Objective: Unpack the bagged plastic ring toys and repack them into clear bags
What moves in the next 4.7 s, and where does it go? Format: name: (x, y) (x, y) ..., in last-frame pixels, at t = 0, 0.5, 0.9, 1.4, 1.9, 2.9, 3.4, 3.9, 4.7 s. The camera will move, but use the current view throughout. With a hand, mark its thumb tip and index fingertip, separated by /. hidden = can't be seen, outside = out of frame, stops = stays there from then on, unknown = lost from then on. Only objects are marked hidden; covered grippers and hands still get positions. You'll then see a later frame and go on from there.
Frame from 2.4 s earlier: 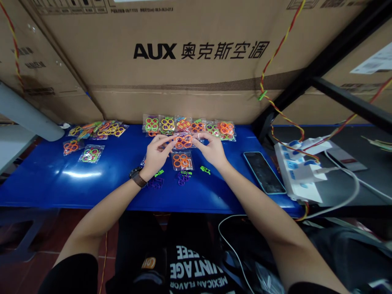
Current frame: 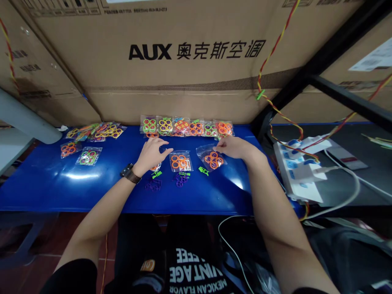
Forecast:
clear bag of orange rings: (180, 161) (180, 161) (170, 148) (168, 153) (165, 152) (174, 161) (174, 162) (175, 163) (174, 158)
purple plastic ring piece: (181, 180) (181, 180) (182, 187) (172, 178) (170, 177) (177, 149) (177, 148) (179, 147) (180, 143)
left hand: (171, 149)/(170, 145) (171, 150)/(172, 152) (167, 139)/(165, 140) (164, 140)/(162, 141) (163, 139)/(159, 140) (174, 148)/(171, 149) (172, 148)/(171, 148) (173, 147)/(172, 148) (174, 143)/(177, 144)
right hand: (211, 149)/(219, 151) (181, 181)/(179, 173) (181, 184)/(183, 181) (180, 182)/(180, 181) (170, 183)/(174, 177) (183, 150)/(182, 147) (182, 149)/(181, 147) (182, 150)/(181, 147) (183, 148)/(185, 155)

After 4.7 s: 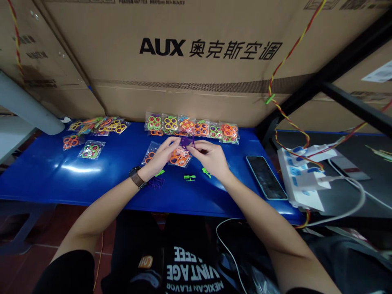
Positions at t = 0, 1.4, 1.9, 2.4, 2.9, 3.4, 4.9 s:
clear bag of orange rings: (180, 157) (177, 141) (176, 144) (176, 143) (176, 144) (175, 145) (178, 147)
purple plastic ring piece: (187, 142) (195, 133) (190, 142) (189, 141) (189, 142) (189, 142) (193, 144)
left hand: (180, 141)/(182, 142) (174, 137)/(171, 138) (176, 140)/(170, 140) (175, 140)/(170, 138) (176, 142)/(170, 141) (173, 143)/(168, 141) (179, 141)/(181, 139)
right hand: (189, 147)/(190, 154) (201, 139)/(197, 131) (195, 141)/(192, 137) (196, 142)/(191, 135) (193, 143)/(190, 139) (193, 141)/(190, 139) (199, 136)/(192, 134)

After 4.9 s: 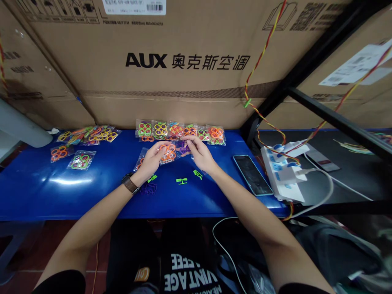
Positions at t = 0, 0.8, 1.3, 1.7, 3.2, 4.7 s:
left hand: (169, 147)/(171, 144) (169, 147)/(172, 142) (170, 148)/(174, 145) (170, 149)/(174, 147) (171, 150)/(174, 145) (170, 148)/(164, 148)
right hand: (187, 141)/(181, 139) (187, 145)/(179, 146) (179, 147)/(179, 149) (178, 150)/(179, 151) (184, 147)/(181, 149) (188, 139)/(186, 138)

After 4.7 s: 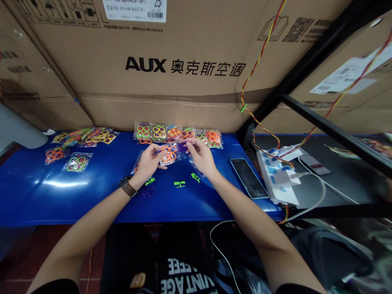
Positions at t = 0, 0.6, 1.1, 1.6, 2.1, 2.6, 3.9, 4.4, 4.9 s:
clear bag of orange rings: (168, 154) (170, 152) (170, 152) (169, 155) (169, 153) (169, 155) (172, 159) (176, 159) (177, 165)
purple plastic ring piece: (182, 149) (180, 150) (176, 151) (173, 154) (172, 153) (172, 154) (172, 159) (176, 159) hidden
left hand: (168, 151)/(162, 150) (166, 150)/(165, 146) (165, 149)/(165, 145) (162, 145)/(167, 147) (161, 144)/(169, 144) (166, 148)/(170, 142) (165, 148)/(164, 149) (167, 150)/(168, 153) (168, 157)/(168, 159)
right hand: (186, 142)/(184, 141) (183, 145)/(181, 146) (180, 149)/(179, 148) (180, 152)/(178, 151) (179, 152)/(178, 152) (176, 154)/(177, 154) (178, 151)/(179, 153) (181, 148)/(179, 150) (189, 149)/(190, 150)

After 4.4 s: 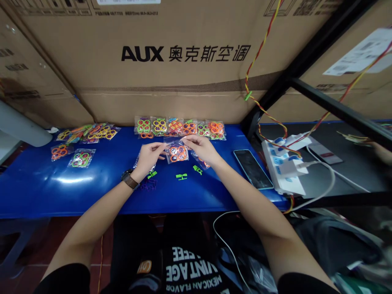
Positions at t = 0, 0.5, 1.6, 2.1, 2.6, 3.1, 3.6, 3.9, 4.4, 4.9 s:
clear bag of orange rings: (203, 163) (203, 163) (205, 156) (196, 155) (200, 157) (199, 163) stops
clear bag of orange rings: (177, 152) (178, 160) stops
clear bag of orange rings: (137, 161) (137, 161) (137, 161) (137, 161) (137, 161) (137, 161) (137, 161) (144, 163) (148, 158) (144, 154)
purple plastic ring piece: (149, 184) (149, 184) (149, 184) (149, 184) (149, 184) (149, 184) (149, 184) (157, 192) (167, 198) (168, 153)
left hand: (168, 144)/(169, 146) (170, 151)/(169, 152) (183, 174)/(188, 173) (178, 172)/(182, 172) (182, 173)/(186, 172) (162, 148)/(162, 145) (145, 152)/(137, 151) (147, 154)/(142, 155) (149, 148)/(148, 146) (147, 136)/(148, 141)
right hand: (182, 141)/(180, 143) (191, 142)/(191, 143) (195, 154)/(204, 154) (187, 150)/(195, 150) (193, 170)/(199, 156) (185, 146)/(191, 149) (156, 193)/(149, 181) (159, 196)/(160, 189) (164, 199)/(167, 190) (171, 153)/(173, 150)

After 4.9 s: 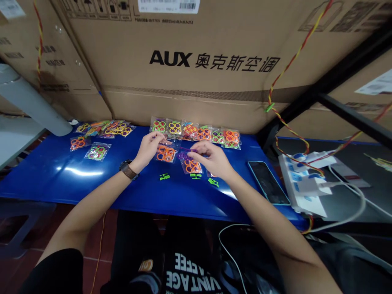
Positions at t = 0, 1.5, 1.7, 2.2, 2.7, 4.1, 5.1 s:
clear bag of orange rings: (166, 153) (178, 159) (178, 158) (176, 162) (183, 150) (179, 150) (179, 151)
purple plastic ring piece: (184, 155) (183, 150) (183, 151) (182, 154) (192, 143) (187, 148) (182, 150)
left hand: (165, 135)/(164, 141) (174, 145)/(179, 146) (175, 146)/(181, 145) (176, 144)/(181, 145) (182, 154)/(180, 150) (174, 145)/(174, 145) (174, 147)/(173, 147)
right hand: (188, 155)/(189, 152) (190, 148)/(184, 143) (191, 148)/(184, 144) (180, 158)/(175, 150) (193, 144)/(192, 139) (193, 148)/(190, 146) (190, 153)/(187, 150)

